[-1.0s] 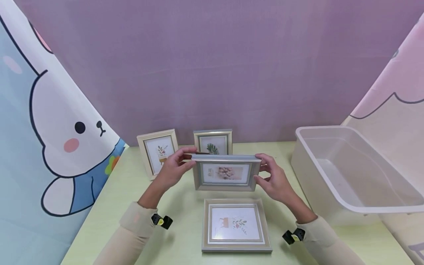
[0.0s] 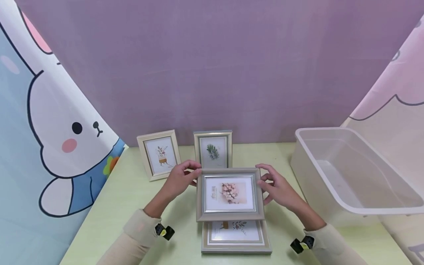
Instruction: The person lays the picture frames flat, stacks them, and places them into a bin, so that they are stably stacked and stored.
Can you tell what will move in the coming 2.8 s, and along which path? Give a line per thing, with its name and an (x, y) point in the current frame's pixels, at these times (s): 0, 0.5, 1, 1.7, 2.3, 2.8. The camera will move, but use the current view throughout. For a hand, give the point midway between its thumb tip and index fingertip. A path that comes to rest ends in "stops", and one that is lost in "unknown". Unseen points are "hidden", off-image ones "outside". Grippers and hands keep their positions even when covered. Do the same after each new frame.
gray picture frame with pink bouquet print: (229, 194) (231, 207) (234, 216) (234, 221) stops
left hand: (201, 170) (203, 185) (205, 192) (207, 197) (203, 190) (192, 165)
right hand: (255, 175) (255, 187) (255, 195) (255, 201) (257, 193) (248, 166)

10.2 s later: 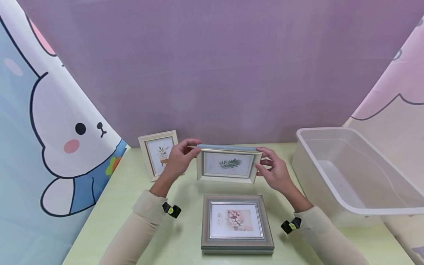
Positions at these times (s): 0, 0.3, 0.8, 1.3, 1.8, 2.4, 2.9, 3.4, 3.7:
champagne picture frame with green leaf print: (228, 164) (230, 168) (229, 185) (233, 201) (234, 210) (235, 216) stops
left hand: (199, 146) (200, 150) (201, 159) (205, 177) (206, 185) (206, 191) (207, 190) (200, 186) (191, 179)
right hand: (256, 158) (257, 159) (256, 167) (257, 181) (257, 190) (256, 195) (256, 196) (256, 187) (254, 177)

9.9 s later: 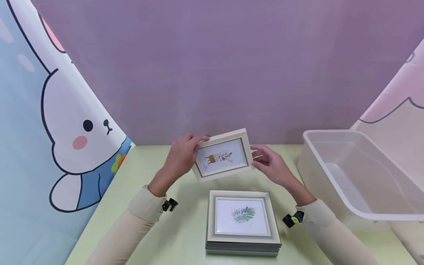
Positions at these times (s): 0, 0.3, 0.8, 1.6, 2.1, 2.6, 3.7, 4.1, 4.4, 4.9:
cream picture frame with orange potted plant print: (222, 157) (224, 159) (227, 163) (233, 162) (233, 163) (233, 165) (235, 163) (237, 165) (239, 173) (240, 193)
left hand: (203, 142) (208, 144) (213, 148) (206, 146) (204, 138) (205, 140) (205, 145) (206, 146) (208, 150) (210, 167)
right hand: (250, 156) (253, 156) (253, 155) (261, 156) (262, 157) (262, 158) (265, 158) (267, 158) (268, 160) (266, 176)

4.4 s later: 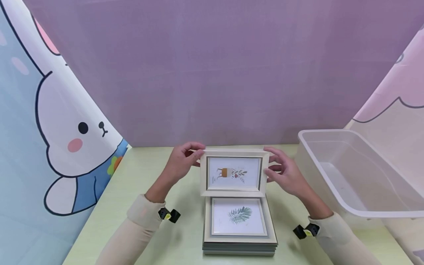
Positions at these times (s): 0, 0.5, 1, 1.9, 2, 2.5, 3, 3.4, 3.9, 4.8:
cream picture frame with orange potted plant print: (234, 173) (236, 194) (237, 208) (239, 212) stops
translucent white plastic bin: (352, 177) (352, 177) (352, 177) (352, 177) (352, 177) (352, 177) (352, 177) (352, 177) (351, 177) (332, 171)
left hand: (203, 151) (206, 168) (208, 183) (209, 187) stops
right hand: (263, 160) (261, 176) (261, 190) (261, 194) (260, 193) (263, 191) (293, 168) (314, 163) (321, 170) (309, 172)

